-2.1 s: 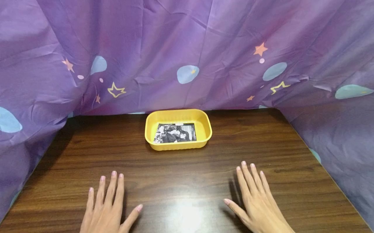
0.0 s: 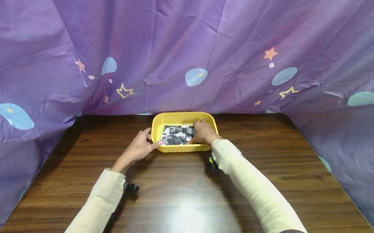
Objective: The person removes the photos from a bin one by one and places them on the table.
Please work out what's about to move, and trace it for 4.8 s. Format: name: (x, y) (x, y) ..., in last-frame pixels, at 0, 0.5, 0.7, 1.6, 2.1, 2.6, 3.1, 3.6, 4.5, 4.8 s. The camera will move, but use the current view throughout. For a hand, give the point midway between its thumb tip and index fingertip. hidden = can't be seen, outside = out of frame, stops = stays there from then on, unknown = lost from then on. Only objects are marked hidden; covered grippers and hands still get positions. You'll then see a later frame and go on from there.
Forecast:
black-and-white photo of a couple in dark clothes: (181, 135) (182, 135) (182, 134) (189, 127) (199, 138) (196, 161) (195, 176) stops
right hand: (196, 138) (197, 133) (197, 132) (204, 116) (215, 127) (213, 148) (212, 164) (211, 166) (199, 133) (194, 134)

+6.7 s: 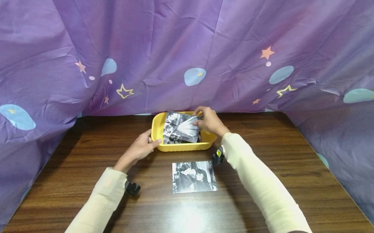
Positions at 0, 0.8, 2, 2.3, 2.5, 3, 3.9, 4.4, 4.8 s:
black-and-white photo of a ball gown: (182, 128) (212, 122) (231, 133) (229, 135) (229, 137) stops
right hand: (199, 120) (232, 121) (246, 136) (244, 142) (243, 145) (243, 146) (216, 118) (196, 130) (195, 136)

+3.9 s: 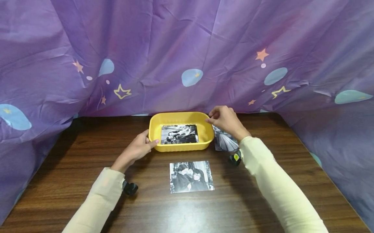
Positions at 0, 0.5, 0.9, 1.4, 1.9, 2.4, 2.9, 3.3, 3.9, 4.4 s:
black-and-white photo of a couple outdoors: (179, 134) (179, 134) (179, 134) (179, 134) (180, 134) (179, 131) (179, 131) (181, 125) (200, 120) (221, 126)
right hand: (213, 119) (193, 131) (192, 137) (192, 137) (192, 134) (194, 128) (197, 123) (199, 118) (218, 116) (240, 125)

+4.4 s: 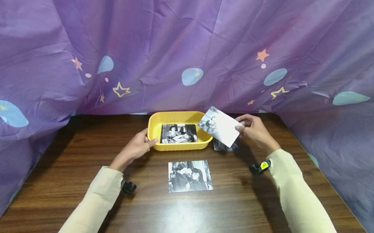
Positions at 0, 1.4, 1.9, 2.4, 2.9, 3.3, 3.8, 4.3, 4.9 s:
black-and-white photo of a couple outdoors: (221, 126) (249, 136) (248, 139) (249, 139) (247, 136) stops
right hand: (239, 125) (263, 142) (262, 147) (263, 149) (260, 146) (241, 131) (211, 120) (194, 132) (193, 134)

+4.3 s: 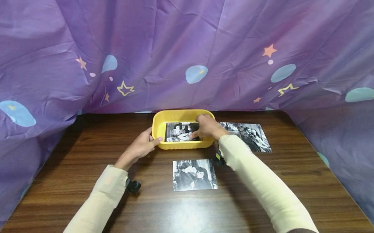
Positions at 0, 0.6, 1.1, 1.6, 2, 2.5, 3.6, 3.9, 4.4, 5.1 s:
black-and-white photo of a reclining couple: (183, 132) (183, 132) (184, 131) (185, 128) (188, 125) (197, 122) (233, 152) (235, 161) (236, 169) (234, 170)
right hand: (198, 131) (198, 133) (200, 124) (201, 118) (203, 115) (215, 113) (249, 140) (252, 148) (252, 157) (253, 159)

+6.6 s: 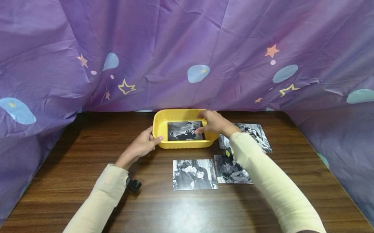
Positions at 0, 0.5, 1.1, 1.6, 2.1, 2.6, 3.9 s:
dark black-and-white photo with curtains: (186, 131) (186, 131) (186, 132) (186, 131) (187, 129) (188, 128) (221, 124)
right hand: (201, 125) (193, 129) (195, 131) (196, 131) (198, 125) (201, 120) (237, 118)

